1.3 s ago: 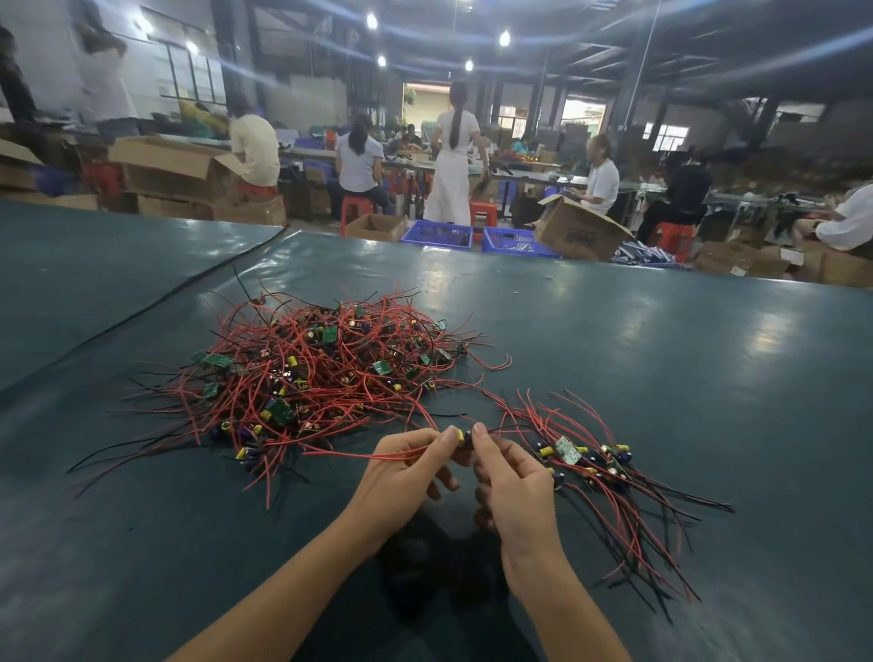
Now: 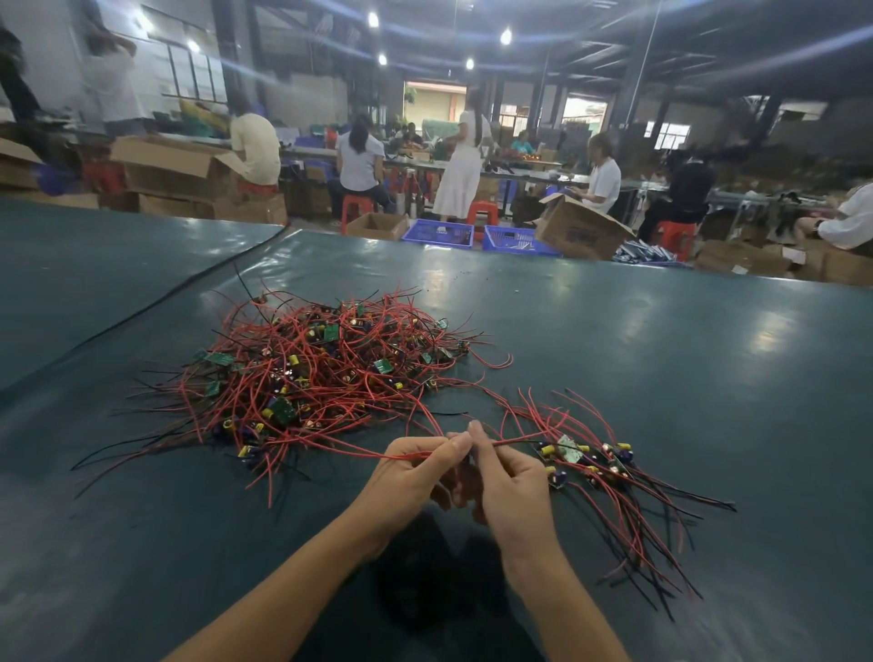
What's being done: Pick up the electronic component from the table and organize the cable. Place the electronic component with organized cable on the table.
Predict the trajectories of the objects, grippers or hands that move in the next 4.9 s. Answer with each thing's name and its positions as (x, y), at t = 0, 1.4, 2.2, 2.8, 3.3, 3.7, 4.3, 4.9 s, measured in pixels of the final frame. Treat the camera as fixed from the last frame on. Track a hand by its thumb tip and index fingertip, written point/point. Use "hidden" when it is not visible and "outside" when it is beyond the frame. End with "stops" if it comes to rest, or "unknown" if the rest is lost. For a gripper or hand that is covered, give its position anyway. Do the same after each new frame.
small circuit board with red and black wires: (462, 448) (531, 429) (549, 449) (548, 451) (577, 475) stops
small circuit board with red and black wires: hidden hidden hidden hidden (403, 486) (426, 507) (436, 511) (460, 469)
left hand: (476, 433)/(484, 475) (458, 426)/(454, 463) (312, 423)/(301, 378) (337, 405)/(355, 377) (392, 417)/(382, 408) (440, 474)/(409, 466) (431, 487)/(448, 458) (449, 436)/(450, 443)
right hand: (473, 421)/(444, 448) (549, 423)/(504, 455) (554, 430)/(535, 431) (545, 428)/(531, 431) (494, 428)/(471, 448) (492, 433)/(471, 450) (425, 499)/(433, 460) (471, 437)/(466, 441)

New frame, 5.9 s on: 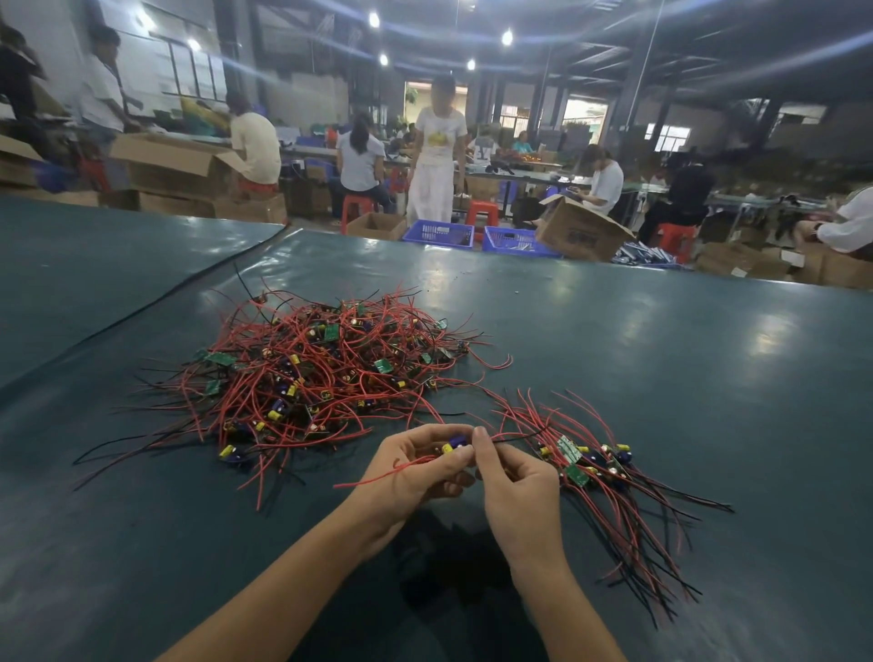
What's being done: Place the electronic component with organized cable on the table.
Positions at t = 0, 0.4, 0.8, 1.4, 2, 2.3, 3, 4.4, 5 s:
small circuit board with red and black wires: (454, 445) (464, 450) (469, 464) (467, 464) (464, 459) (454, 450) (385, 381) (461, 452) (466, 455)
left hand: (480, 453)/(480, 434) (469, 429)/(482, 459) (480, 443)/(472, 489) (482, 442)/(472, 489) (475, 440)/(464, 485) (471, 423)/(455, 479) (385, 378)/(400, 390) (466, 432)/(471, 465) (474, 436)/(455, 495)
right hand: (476, 426)/(452, 444) (481, 428)/(454, 434) (521, 431)/(493, 433) (568, 421)/(539, 423) (543, 414)/(519, 422) (563, 408)/(534, 413) (564, 406)/(521, 417) (466, 433)/(444, 449) (557, 416)/(534, 413)

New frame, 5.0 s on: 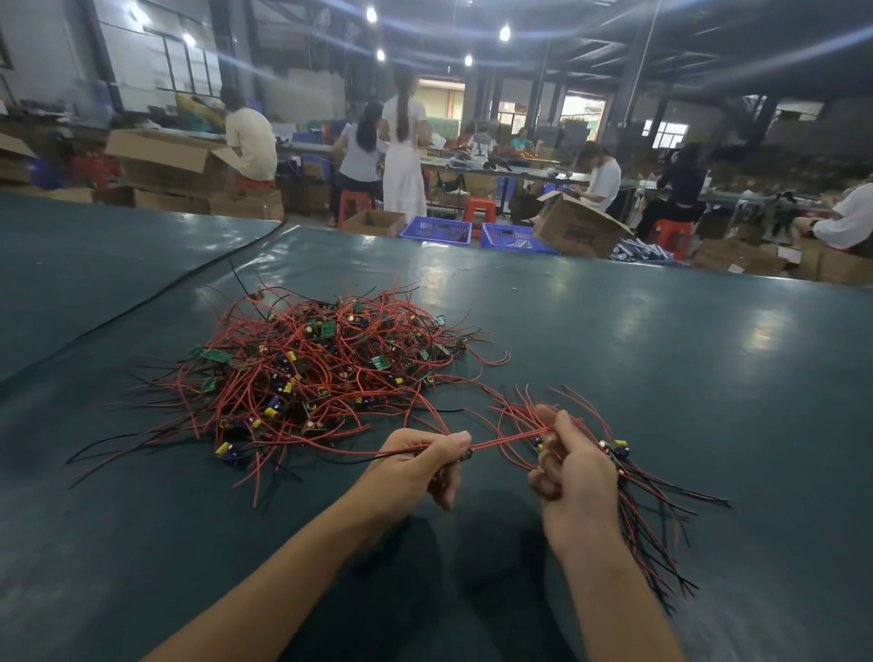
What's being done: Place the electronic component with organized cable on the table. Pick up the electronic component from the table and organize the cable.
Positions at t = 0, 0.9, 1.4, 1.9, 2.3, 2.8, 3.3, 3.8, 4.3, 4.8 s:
small circuit board with red and black wires: (464, 452) (461, 455) (457, 445) (542, 424) (574, 415) (571, 413) (561, 451) stops
small circuit board with red and black wires: hidden hidden hidden hidden hidden hidden hidden hidden (425, 500) (466, 489)
left hand: (471, 432)/(453, 491) (470, 436)/(452, 492) (465, 424)/(438, 491) (420, 406)/(411, 426) (358, 421)/(354, 383) (350, 409)/(359, 384) (413, 409)/(417, 391) (462, 445)/(473, 428) (436, 469)/(430, 452) (454, 494)/(454, 481)
right hand: (555, 412)/(532, 409) (567, 412)/(544, 413) (465, 426)/(441, 482) (558, 421)/(527, 446) (596, 409)/(568, 422) (549, 404)/(571, 398) (461, 447)/(463, 430) (454, 443)/(439, 452) (482, 463)/(465, 464) (506, 445)/(502, 436)

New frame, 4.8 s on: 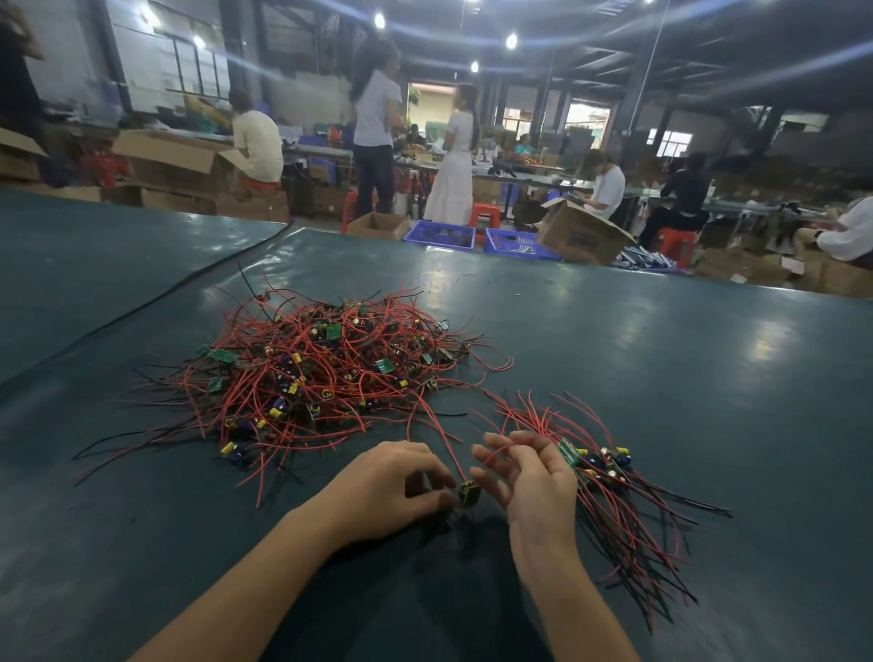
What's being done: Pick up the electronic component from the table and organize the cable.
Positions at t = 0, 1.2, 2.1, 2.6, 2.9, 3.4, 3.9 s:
small circuit board with red and black wires: (468, 493) (468, 424) (475, 434) (454, 443) (447, 436) (442, 445) (414, 425)
left hand: (457, 498)/(457, 484) (453, 436)/(457, 444) (471, 438)/(462, 493) (454, 420)/(450, 468) (448, 413)/(447, 459) (473, 441)/(473, 454) (442, 413)/(440, 441)
right hand: (508, 450)/(505, 440) (491, 421)/(475, 416) (492, 431)/(479, 431) (493, 431)/(470, 430) (528, 428)/(509, 423) (479, 422)/(452, 427) (540, 410)/(518, 412)

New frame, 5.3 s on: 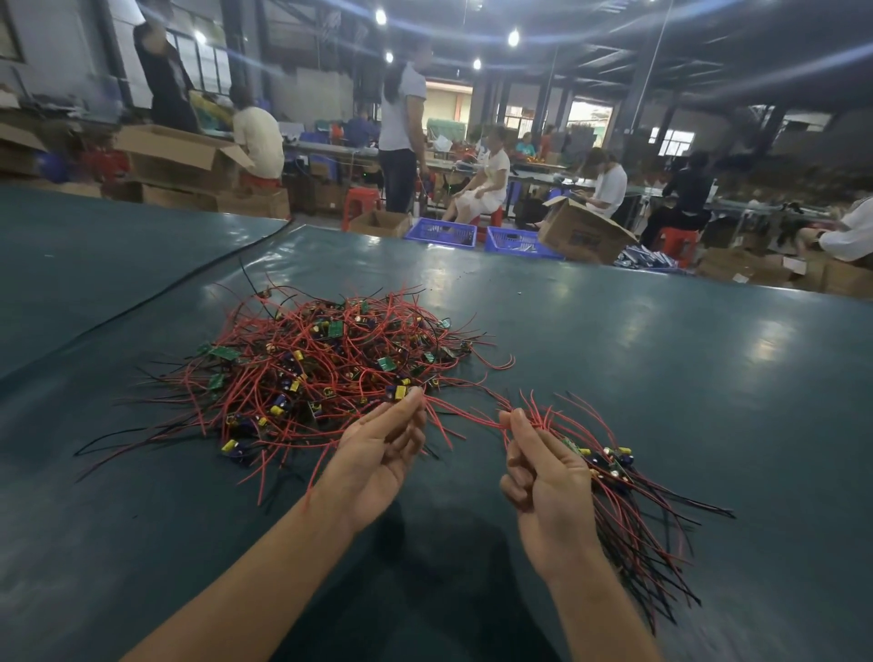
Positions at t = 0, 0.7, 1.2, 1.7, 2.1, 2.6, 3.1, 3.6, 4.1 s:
small circuit board with red and black wires: (400, 392) (454, 425) (482, 473) (489, 429) (461, 447) (455, 441) (436, 423) stops
left hand: (419, 396)/(427, 396) (467, 444)/(473, 430) (480, 497)/(484, 442) (493, 469)/(489, 450) (455, 412)/(488, 453) (476, 423)/(489, 454) (459, 410)/(469, 448) (456, 407)/(467, 432) (447, 398)/(459, 435)
right hand: (511, 418)/(495, 425) (476, 428)/(455, 462) (467, 448)/(458, 458) (502, 420)/(484, 429) (471, 429)/(450, 425) (476, 427)/(455, 435) (565, 420)/(545, 414) (513, 418)/(497, 426) (567, 422)/(553, 417)

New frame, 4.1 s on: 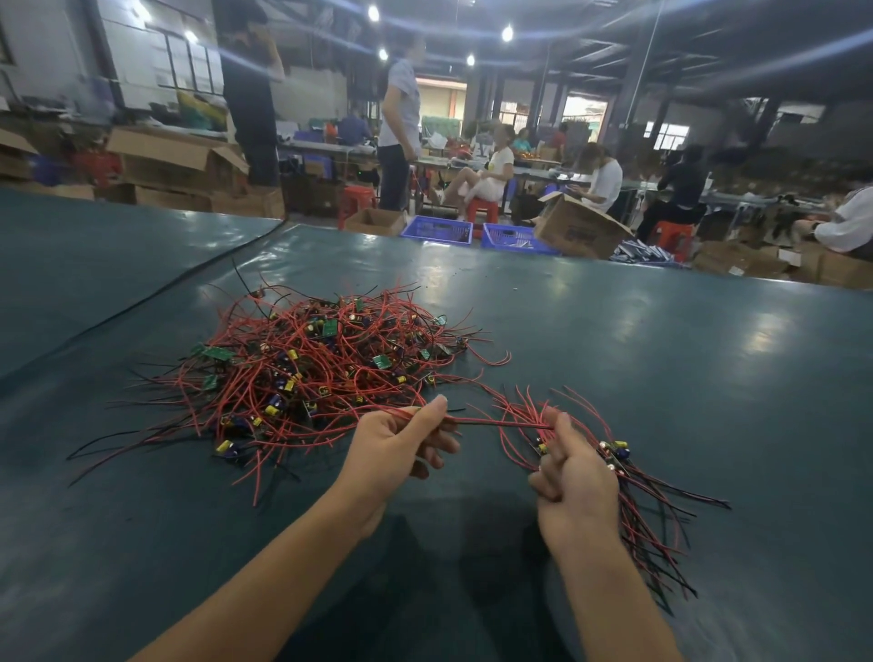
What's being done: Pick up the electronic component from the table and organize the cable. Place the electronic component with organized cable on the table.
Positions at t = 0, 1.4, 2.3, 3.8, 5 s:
small circuit board with red and black wires: (426, 416) (551, 431) (543, 450) hidden hidden
left hand: (441, 394)/(454, 431) (424, 398)/(428, 436) (327, 406)/(335, 388) (467, 439)/(457, 425) (461, 410)/(473, 438)
right hand: (562, 416)/(548, 412) (565, 422)/(516, 425) (544, 423)/(525, 422) (470, 425)/(460, 434) (473, 420)/(467, 428)

